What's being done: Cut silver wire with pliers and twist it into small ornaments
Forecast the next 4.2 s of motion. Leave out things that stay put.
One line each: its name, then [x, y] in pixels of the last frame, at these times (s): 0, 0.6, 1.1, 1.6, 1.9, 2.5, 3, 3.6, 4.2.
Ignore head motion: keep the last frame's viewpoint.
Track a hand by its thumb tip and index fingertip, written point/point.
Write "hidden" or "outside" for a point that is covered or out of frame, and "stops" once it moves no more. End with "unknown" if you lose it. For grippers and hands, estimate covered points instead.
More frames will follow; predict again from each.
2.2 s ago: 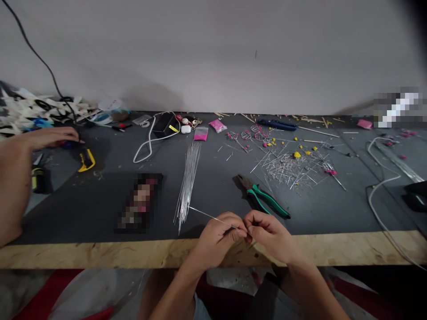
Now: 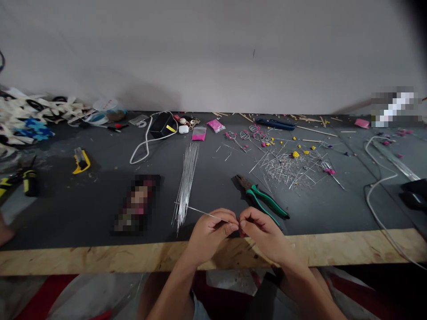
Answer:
thin silver wire: [218, 218] [226, 220] [240, 215] [245, 214] [245, 214] [249, 211] [244, 214] [251, 215] [212, 206]
left hand: [238, 224]/[239, 228] [226, 231]/[234, 228] [236, 217]/[238, 214] [239, 215]/[239, 213] [239, 213]/[237, 208] [240, 215]/[240, 211] [235, 212]/[235, 209] [227, 208]/[228, 206] [213, 207]/[216, 204]
right hand: [241, 220]/[241, 228] [229, 229]/[226, 219] [245, 211]/[244, 212] [254, 207]/[255, 211] [253, 210]/[256, 212] [253, 212]/[255, 213] [250, 214]/[252, 216] [252, 215]/[252, 218] [257, 209]/[260, 199]

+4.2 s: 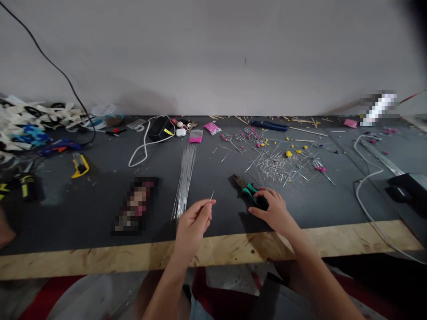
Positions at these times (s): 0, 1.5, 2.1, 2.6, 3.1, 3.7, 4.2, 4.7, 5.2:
green and black pliers: [254, 194] [254, 194] [254, 194] [254, 194] [254, 194] [254, 194] [254, 194] [253, 195] [253, 229]
thin silver wire: [209, 203] [221, 198] [242, 198] [233, 196] [215, 192] [219, 195] [211, 201] [196, 196] [190, 195]
left hand: [210, 204]/[214, 201] [239, 211]/[242, 215] [248, 225]/[248, 224] [245, 220]/[244, 223] [229, 208]/[227, 209] [237, 215]/[236, 214] [222, 206]/[222, 207] [212, 204]/[212, 205] [209, 200]/[210, 201]
right hand: [253, 206]/[256, 196] [248, 214]/[246, 217] [245, 221]/[246, 227] [243, 218]/[243, 222] [255, 208]/[258, 199] [242, 216]/[238, 216] [254, 208]/[256, 201] [253, 207]/[253, 198] [257, 241]/[249, 235]

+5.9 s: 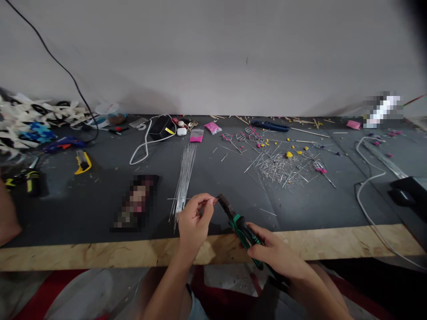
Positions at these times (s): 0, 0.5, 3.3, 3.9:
green and black pliers: [244, 233] [245, 230] hidden [261, 193]
thin silver wire: [193, 198] [202, 202] [184, 193] [194, 195]
left hand: [211, 201]/[213, 199] [213, 202]/[216, 199] [201, 193]/[202, 194] [208, 202]/[208, 204]

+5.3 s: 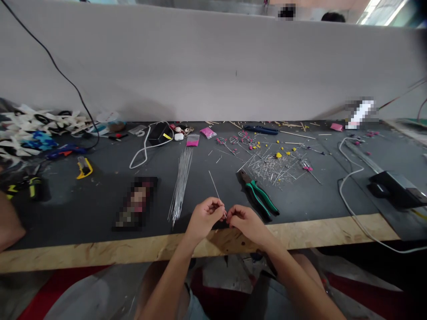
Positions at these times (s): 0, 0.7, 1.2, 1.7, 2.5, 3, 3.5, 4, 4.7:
thin silver wire: [218, 196] [221, 196] [223, 195] [230, 195] [238, 198] [239, 198] [238, 198] [231, 194] [239, 199]
left hand: [224, 208]/[223, 208] [226, 211]/[225, 209] [228, 215]/[228, 212] [228, 214]/[228, 212] [234, 214]/[236, 212] [236, 213]/[238, 210] [235, 214]/[238, 208] [231, 212]/[231, 206] [227, 211]/[231, 211]
right hand: [231, 220]/[228, 222] [231, 221]/[230, 224] [232, 220]/[231, 222] [230, 219]/[231, 221] [235, 221]/[231, 223] [236, 219]/[231, 222] [236, 217]/[237, 221] [231, 216]/[232, 219] [230, 203]/[226, 202]

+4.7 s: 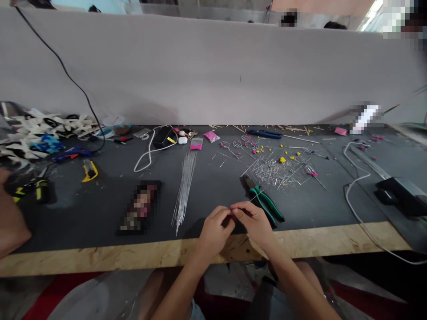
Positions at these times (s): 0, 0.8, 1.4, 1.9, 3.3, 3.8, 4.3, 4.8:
thin silver wire: [244, 204] [245, 204] [231, 214] [230, 216] [227, 213] [247, 205] [243, 210] [256, 202]
left hand: [231, 217]/[236, 217] [231, 218]/[234, 220] [229, 224]/[234, 223] [228, 226]/[231, 227] [227, 219]/[230, 219] [233, 215]/[234, 216] [234, 214]/[234, 215] [235, 214]/[238, 217]
right hand: [235, 209]/[231, 208] [236, 210]/[234, 205] [231, 216]/[228, 210] [230, 218]/[228, 218] [229, 214]/[229, 212] [239, 209]/[241, 211] stops

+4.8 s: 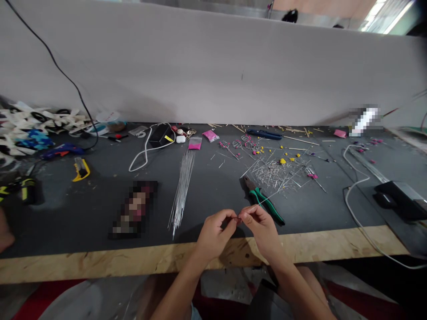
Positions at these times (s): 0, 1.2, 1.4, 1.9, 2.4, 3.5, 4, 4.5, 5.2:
thin silver wire: [257, 206] [241, 247] [234, 237] [229, 227] [229, 227] [225, 219] [226, 201] [220, 203] [223, 200]
left hand: [236, 219]/[238, 222] [227, 217]/[230, 217] [226, 218]/[230, 219] [226, 220]/[229, 220] [226, 220]/[230, 219] [225, 221]/[230, 221] [184, 197]/[181, 188] [174, 199]/[173, 195] unknown
right hand: [242, 213]/[244, 217] [232, 224]/[234, 227] [230, 225]/[232, 228] [229, 229]/[230, 231] [228, 232]/[229, 232] [229, 218]/[225, 217] [223, 212]/[220, 212] [219, 214]/[217, 208] [222, 211]/[218, 208]

